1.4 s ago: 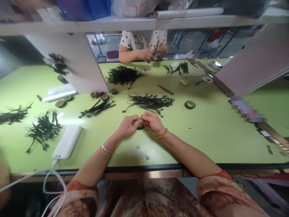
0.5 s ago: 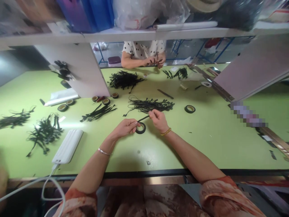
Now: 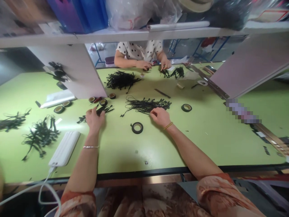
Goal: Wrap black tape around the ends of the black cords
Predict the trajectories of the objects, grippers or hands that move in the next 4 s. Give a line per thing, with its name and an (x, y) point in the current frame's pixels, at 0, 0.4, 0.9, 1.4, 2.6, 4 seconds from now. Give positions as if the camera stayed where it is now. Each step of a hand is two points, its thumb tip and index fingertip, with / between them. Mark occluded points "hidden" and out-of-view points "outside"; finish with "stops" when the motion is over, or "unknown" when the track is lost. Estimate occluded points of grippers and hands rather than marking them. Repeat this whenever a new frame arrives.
black tape roll: (137, 128) (137, 128) (137, 128) (137, 128) (137, 128) (136, 121)
black cord with connectors: hidden hidden (151, 111) (148, 112) (135, 111) (133, 118)
left hand: (104, 111)/(100, 108) (122, 115)/(122, 115) (136, 125)/(137, 123) (135, 120)/(136, 119) (129, 118)/(128, 119) (133, 118)/(132, 120)
right hand: (151, 114)/(152, 116) (152, 112)/(152, 113) (152, 107)/(155, 113) (148, 107)/(147, 111) (150, 107)/(147, 109) (137, 125)/(140, 126)

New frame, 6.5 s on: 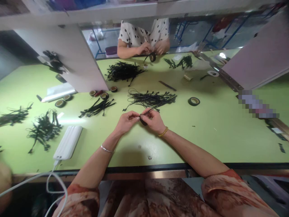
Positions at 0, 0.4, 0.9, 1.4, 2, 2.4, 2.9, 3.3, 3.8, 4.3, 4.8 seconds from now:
black tape roll: (144, 121) (140, 117) (141, 114) (142, 116) (141, 117) (140, 118) (142, 116) (145, 119) (145, 115) (147, 114) (146, 118)
black cord with connectors: (141, 115) (144, 114) (144, 120) (137, 119) (136, 113) (135, 115) (140, 115) (144, 123) (146, 121) (141, 121) (140, 114)
left hand: (140, 119)/(140, 117) (139, 117)/(138, 118) (139, 120)/(136, 120) (136, 121)/(136, 122) (136, 113)/(132, 119) (135, 115)/(133, 119) (142, 120)/(136, 120) (143, 123)/(142, 125) (142, 123)/(143, 125) (141, 124)/(140, 125) (140, 118)/(136, 119)
right hand: (140, 117)/(142, 116) (145, 110)/(141, 109) (143, 117)/(142, 109) (145, 119)/(145, 110) (141, 123)/(142, 119) (141, 123)/(141, 121) (141, 122)/(142, 119) (142, 115)/(146, 113) (143, 114)/(149, 109) (147, 112)/(155, 109) (148, 122)/(150, 119)

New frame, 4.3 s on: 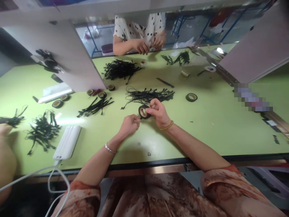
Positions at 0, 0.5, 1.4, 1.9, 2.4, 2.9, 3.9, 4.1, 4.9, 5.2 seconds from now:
black tape roll: (144, 112) (144, 115) (145, 128) (145, 112) (147, 112) (146, 115) (145, 125) (145, 114) (142, 113) (143, 116)
black cord with connectors: (140, 119) (138, 111) (144, 118) (148, 121) (138, 113) (141, 111) (145, 116) (146, 120) (136, 109) (139, 110)
left hand: (140, 121)/(139, 123) (138, 116)/(134, 117) (144, 124)/(143, 127) (145, 125)/(143, 128) (138, 112)/(136, 115) (141, 114)/(137, 118) (144, 122)/(143, 124) (144, 122)/(142, 124) (135, 109)/(131, 116) (139, 112)/(137, 117)
right hand: (145, 109)/(152, 106) (147, 120)/(148, 116) (143, 119)/(143, 118) (142, 111)/(148, 106) (145, 115)/(150, 111) (141, 118)/(146, 114) (139, 118)/(143, 120) (140, 115)/(144, 110) (143, 119)/(144, 114) (143, 121)/(146, 115)

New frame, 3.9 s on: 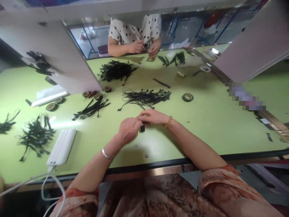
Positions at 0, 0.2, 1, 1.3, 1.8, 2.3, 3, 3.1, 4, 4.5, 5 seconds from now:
black tape roll: (142, 127) (141, 116) (138, 115) (139, 118) (142, 124) (141, 121) (143, 116) (143, 116) (140, 118) (140, 118) (139, 114)
black cord with connectors: (141, 118) (143, 122) (133, 110) (135, 112) (140, 119) (143, 124) (136, 117) (136, 117) (137, 115) (137, 115) (140, 121)
left hand: (141, 124)/(140, 126) (141, 124)/(139, 126) (131, 111)/(128, 118) (135, 114)/(134, 119) (139, 122)/(138, 125) (142, 126)/(140, 129) (136, 118)/(132, 125) (135, 117)/(131, 124) unknown
right hand: (136, 120)/(140, 122) (137, 117)/(141, 112) (140, 121)/(140, 116) (140, 123)/(143, 116) (138, 118)/(142, 118) (139, 121)/(141, 113) (142, 119)/(145, 109) (142, 120)/(145, 111) (143, 123)/(143, 120) (145, 107)/(139, 108) (138, 115)/(142, 109)

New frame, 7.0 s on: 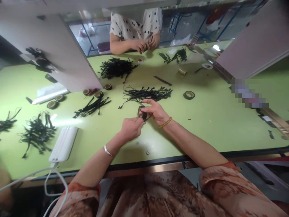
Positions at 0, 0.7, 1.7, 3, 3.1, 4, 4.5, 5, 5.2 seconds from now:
black cord with connectors: (145, 121) (133, 108) (143, 119) (135, 110) (137, 112) (134, 111) (136, 110) (143, 118) (142, 118)
left hand: (143, 123)/(141, 124) (133, 108)/(130, 115) (142, 120)/(140, 124) (135, 112)/(134, 117) (136, 114)/(137, 119) (134, 110)/(132, 118) (137, 112)/(134, 118) (141, 119)/(140, 120) (140, 119)/(138, 121)
right hand: (141, 109)/(144, 102) (140, 115)/(143, 109) (140, 109)/(147, 103) (141, 112)/(140, 104) (142, 107)/(138, 106) (142, 110)/(147, 103) (141, 104)/(137, 106) (139, 108)/(143, 104) (140, 107)/(146, 102)

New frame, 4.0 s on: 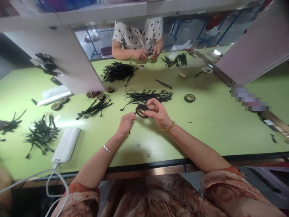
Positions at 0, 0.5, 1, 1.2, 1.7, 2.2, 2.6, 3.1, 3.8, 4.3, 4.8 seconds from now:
black tape roll: (143, 111) (140, 117) (143, 113) (144, 113) (142, 113) (140, 114) (141, 116) (141, 117) (142, 116) (145, 112) (141, 113)
black cord with connectors: (135, 113) (138, 112) (144, 120) (143, 120) (136, 113) (138, 113) (139, 114) (138, 114) (141, 121) (144, 122) hidden
left hand: (136, 112)/(134, 120) (139, 114)/(136, 120) (142, 121)/(141, 122) (141, 121)/(139, 123) (136, 113)/(135, 120) (139, 115)/(136, 121) (137, 116)/(137, 121) (137, 118)/(138, 119) (141, 121)/(137, 124) (144, 123)/(140, 126) unknown
right hand: (144, 112)/(148, 106) (142, 107)/(139, 108) (141, 111)/(145, 106) (142, 109)/(148, 105) (143, 111)/(148, 110) (139, 113)/(141, 110) (140, 110)/(143, 112) (140, 110)/(142, 114) (138, 111)/(140, 114) (142, 109)/(150, 104) (141, 113)/(145, 110)

